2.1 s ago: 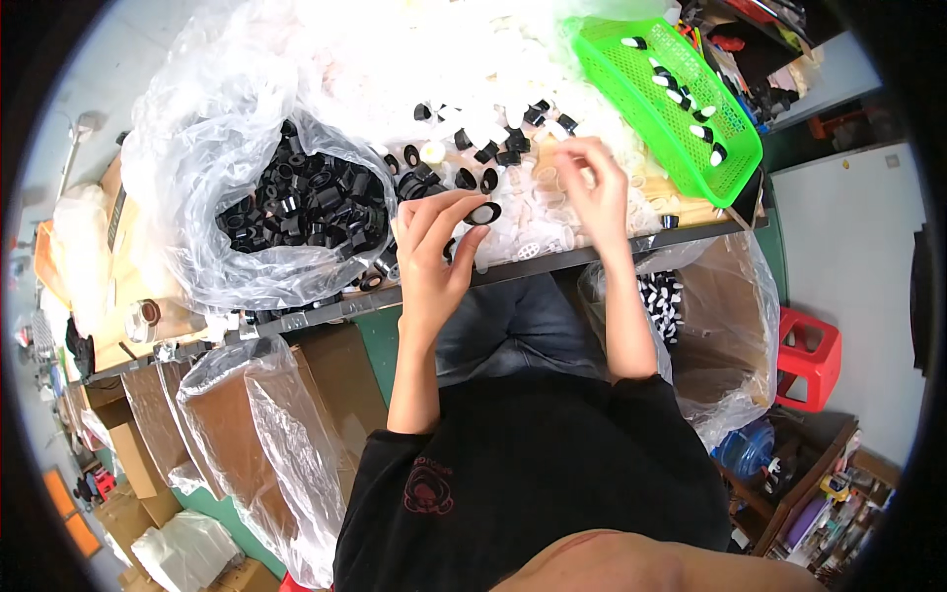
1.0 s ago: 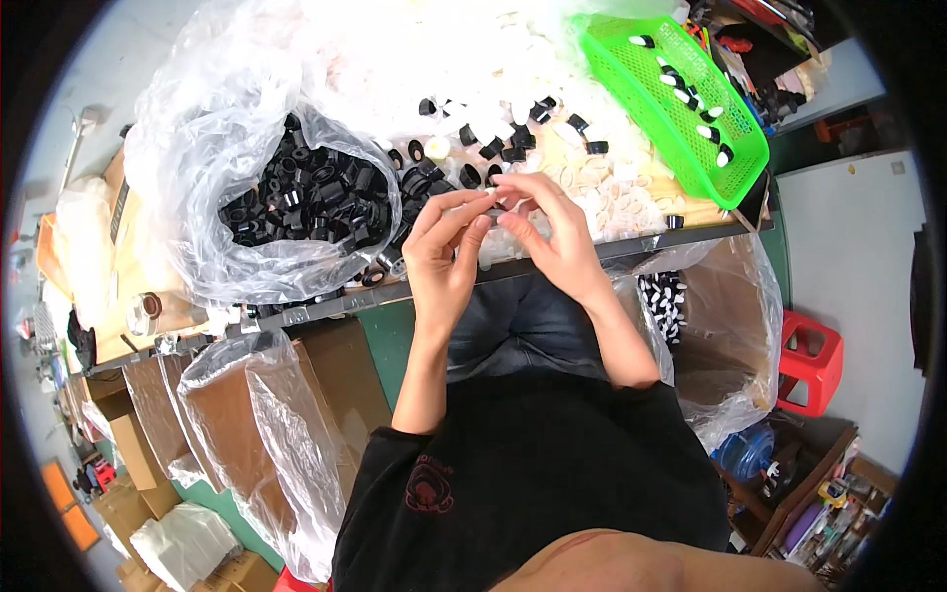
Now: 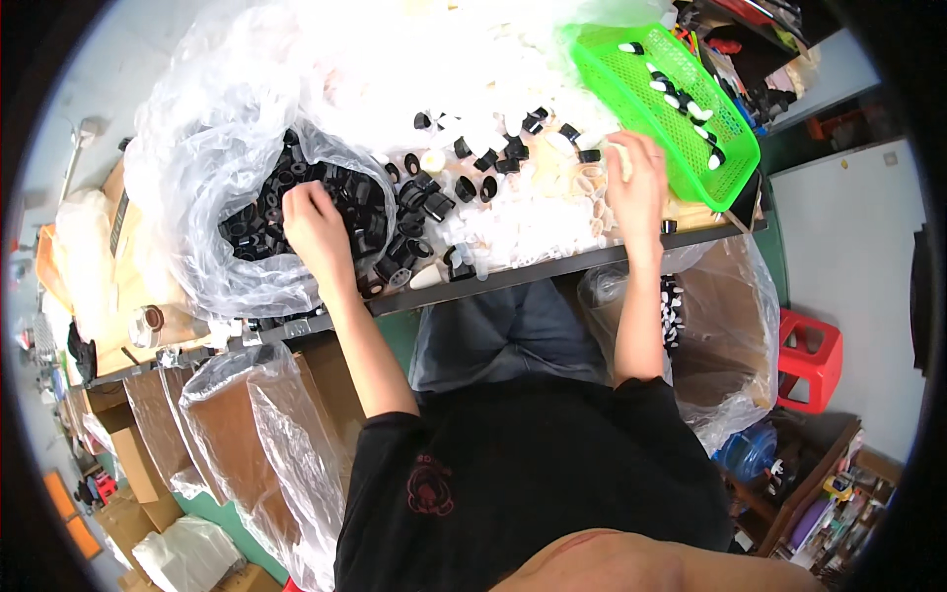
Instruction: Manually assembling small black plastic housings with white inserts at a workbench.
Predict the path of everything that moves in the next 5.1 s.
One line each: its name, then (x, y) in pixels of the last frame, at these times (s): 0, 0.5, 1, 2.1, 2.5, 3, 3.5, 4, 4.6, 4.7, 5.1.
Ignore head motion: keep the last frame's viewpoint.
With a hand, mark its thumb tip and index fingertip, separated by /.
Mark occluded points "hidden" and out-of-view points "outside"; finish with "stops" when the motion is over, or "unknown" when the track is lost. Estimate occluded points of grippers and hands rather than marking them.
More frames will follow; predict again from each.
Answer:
black oval housing: hidden (431, 213) (494, 221) (499, 225) (509, 223) (510, 212) (506, 219) (517, 208) (518, 212) (522, 210) (517, 217)
white plastic insert: hidden (546, 144) (516, 214) (501, 227) (515, 227) (518, 215) (519, 219) (507, 221) (499, 229) stops
left hand: (320, 184)/(319, 188) (420, 206)/(426, 187) (479, 226)/(480, 195) (488, 231)/(490, 199) (480, 220)/(474, 202) (496, 226)/(497, 213) (492, 225)/(488, 219) (500, 227)/(495, 232) (499, 231)/(503, 237) stops
right hand: (613, 154)/(618, 134) (559, 145)/(565, 124) (530, 224)/(566, 208) (515, 232)/(538, 221) (502, 240)/(538, 203) (510, 232)/(530, 216) (515, 238)/(524, 215) (519, 228)/(521, 209) (526, 222)/(518, 211) stops

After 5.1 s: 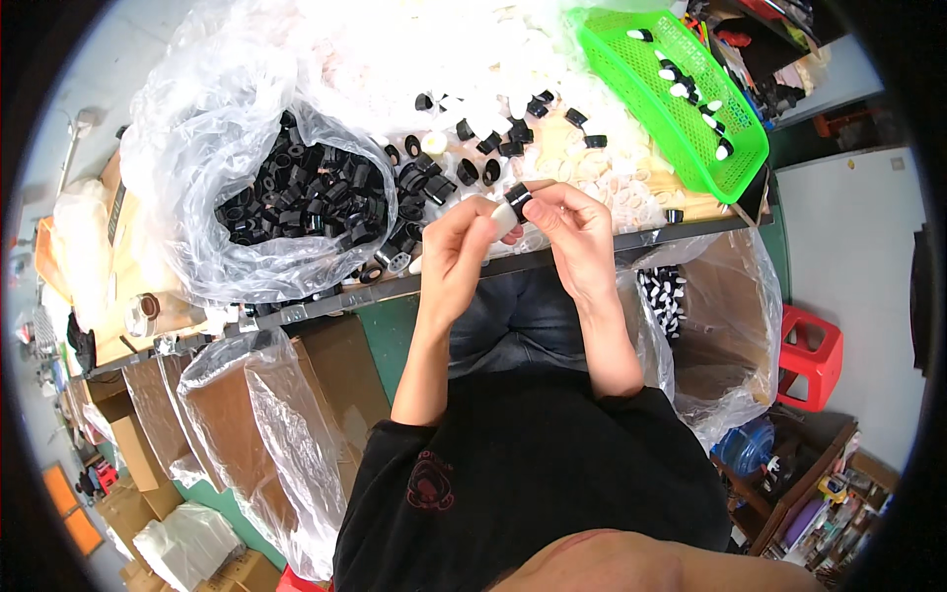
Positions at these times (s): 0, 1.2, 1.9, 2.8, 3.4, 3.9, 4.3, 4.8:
black oval housing: (519, 201) (528, 221) (473, 198) (508, 211) (504, 217) (473, 212) (459, 210) (464, 209)
white plastic insert: (503, 219) (503, 231) (473, 225) (506, 213) (487, 213) (473, 214) (459, 211) (464, 209)
left hand: (496, 220)/(510, 225) (489, 230)/(496, 245) (463, 204)/(468, 194) (510, 226)/(498, 197) (508, 228)/(500, 199) (476, 226)/(460, 204) (463, 222)/(448, 198) (465, 219)/(454, 201)
right hand: (529, 207)/(519, 197) (545, 223)/(533, 222) (545, 154)/(532, 144) (536, 212)/(544, 202) (515, 226)/(517, 214) (528, 139)/(530, 123) (546, 132)/(537, 117) (449, 153)/(441, 140)

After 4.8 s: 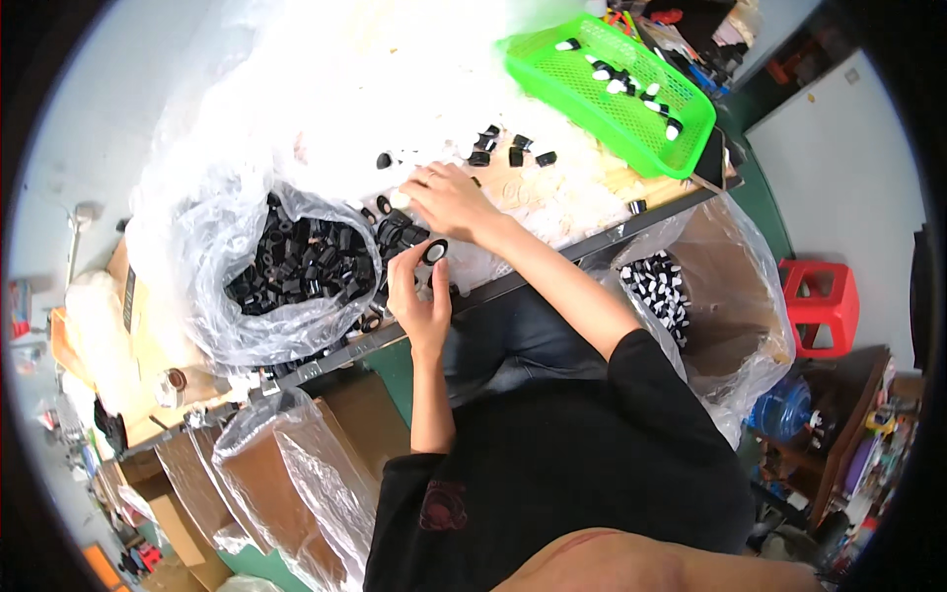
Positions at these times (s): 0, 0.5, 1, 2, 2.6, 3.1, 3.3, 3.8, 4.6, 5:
black oval housing: (435, 252) (442, 250) (442, 246) (458, 256) (595, 115) hidden hidden hidden hidden hidden
white plastic insert: (435, 252) (442, 250) (442, 247) hidden (596, 92) hidden hidden hidden hidden hidden
black oval housing: hidden hidden hidden hidden hidden (304, 288) (294, 292) (421, 244) (441, 247) (451, 248)
white plastic insert: hidden hidden hidden hidden hidden (493, 191) (490, 184) (445, 239) (451, 246) (458, 245)
left hand: (438, 261)/(424, 246) (445, 261)/(433, 244) (443, 257)/(433, 239) (454, 270)/(449, 251) (327, 257)/(317, 246) (311, 265)/(293, 259) (298, 273)/(284, 259) (417, 258)/(399, 234) (432, 254)/(429, 237) (431, 255)/(421, 245)
right hand: (414, 205)/(405, 195) (537, 152)/(529, 144) (506, 172)/(500, 163) (465, 268)/(453, 243) (589, 147)/(602, 118) (503, 193)/(500, 170) (498, 187)/(494, 172) (445, 247)/(452, 216) (453, 256)/(456, 243) (451, 265)/(461, 232)

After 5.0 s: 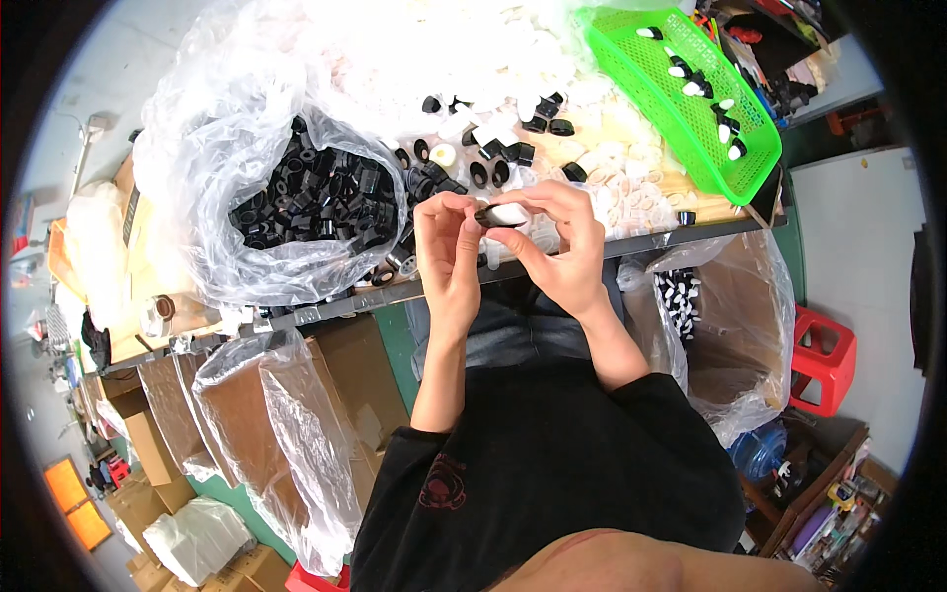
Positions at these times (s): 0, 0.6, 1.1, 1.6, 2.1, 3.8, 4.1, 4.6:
black oval housing: (499, 216) (514, 212) (512, 203) (520, 208) (525, 216) (483, 220) (477, 215) (483, 204)
white plastic insert: (507, 215) (500, 221) (498, 221) (498, 226) (507, 232) (483, 220) (477, 216) (483, 206)
left hand: (474, 219)/(464, 204) (494, 225)/(492, 227) (505, 226)/(505, 227) (507, 232)/(507, 232) (514, 241)/(516, 237) (492, 232)/(479, 207) (474, 226)/(466, 202) (485, 218)/(476, 193)
right hand: (494, 235)/(516, 203) (517, 230)/(525, 209) (523, 217)/(521, 199) (532, 216)/(522, 202) (535, 224)/(528, 212) (523, 189)/(516, 178) (527, 125)/(511, 113) (512, 118)/(512, 111)

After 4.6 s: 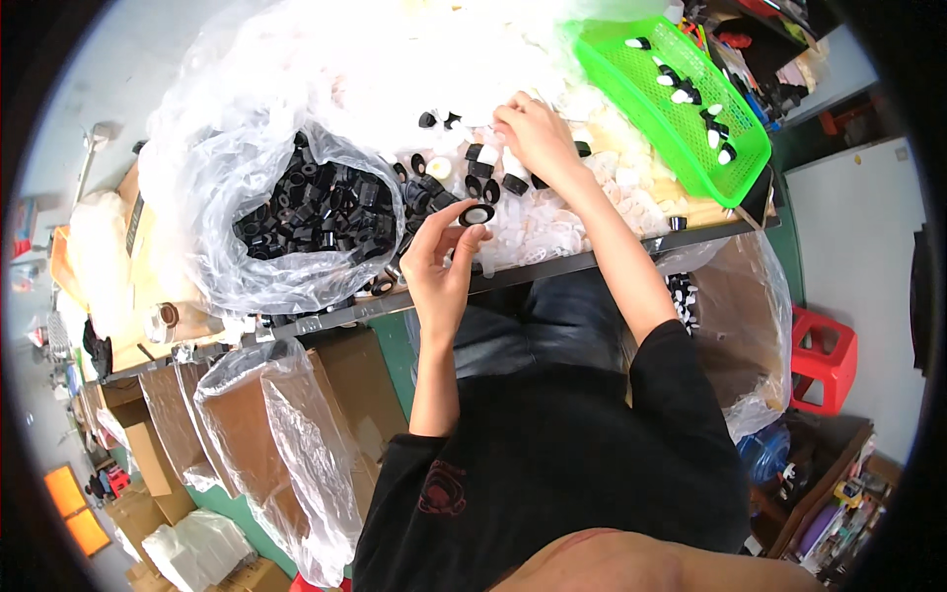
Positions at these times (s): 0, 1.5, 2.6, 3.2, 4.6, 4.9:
black oval housing: (476, 215) (685, 101) stops
white plastic insert: (476, 216) (675, 96) stops
black oval housing: hidden (336, 212) (470, 215) (478, 221) (498, 217) (494, 218)
white plastic insert: hidden hidden (487, 209) (488, 218) (504, 217) (504, 212)
left hand: (480, 229)/(470, 204) (341, 202)/(337, 200) (464, 227)/(457, 200) (469, 226)/(470, 206) (469, 226)/(465, 211) (483, 228)/(479, 224)
right hand: (505, 131)/(505, 125) (619, 144)/(620, 130) (495, 216)/(507, 203) (493, 231)/(508, 219) (501, 233)/(521, 205) (503, 238)/(508, 217)

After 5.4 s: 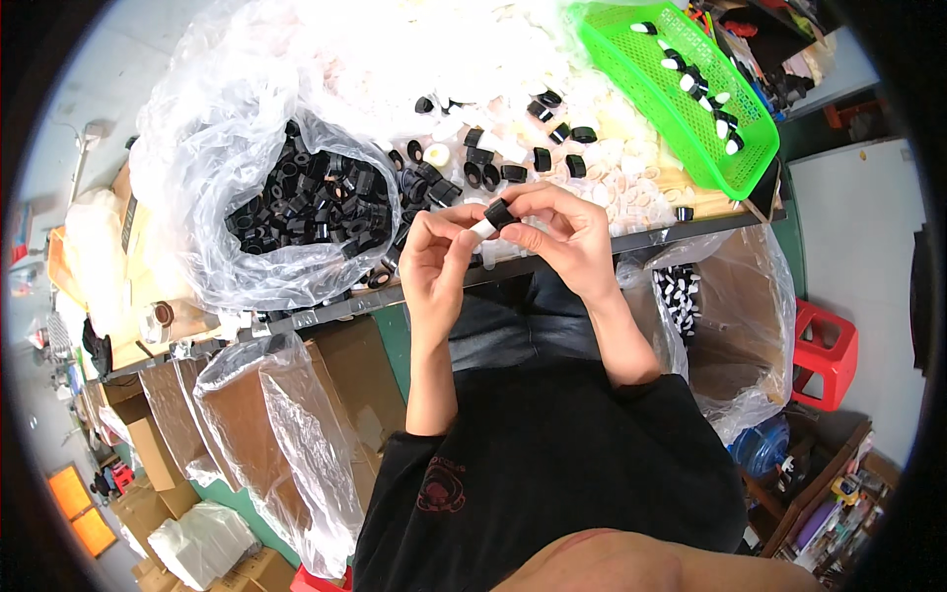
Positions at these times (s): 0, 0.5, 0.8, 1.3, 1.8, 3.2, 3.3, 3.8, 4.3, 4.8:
black oval housing: (500, 215) (509, 209) (497, 222) (485, 206) (496, 212) (453, 191) (451, 192) (518, 224) stops
white plastic insert: (482, 229) (489, 226) (487, 218) (485, 206) (496, 212) (457, 215) (452, 218) (518, 226) (513, 223) hidden
left hand: (472, 231)/(467, 231) (489, 233)/(491, 233) (487, 228)/(488, 213) (483, 224)/(471, 192) (493, 229)/(487, 200) (435, 204)/(461, 180) (434, 207)/(463, 181) (510, 242)/(508, 207) (496, 240)/(503, 208) (498, 238)/(508, 206)
right hand: (507, 237)/(510, 214) (515, 230)/(511, 214) (507, 242)/(508, 224) (560, 139)/(555, 129) (553, 159)/(555, 145) (557, 200)/(541, 183) (557, 188)/(548, 174) (547, 216)/(550, 206) (540, 222)/(543, 217) (533, 231)/(526, 219)

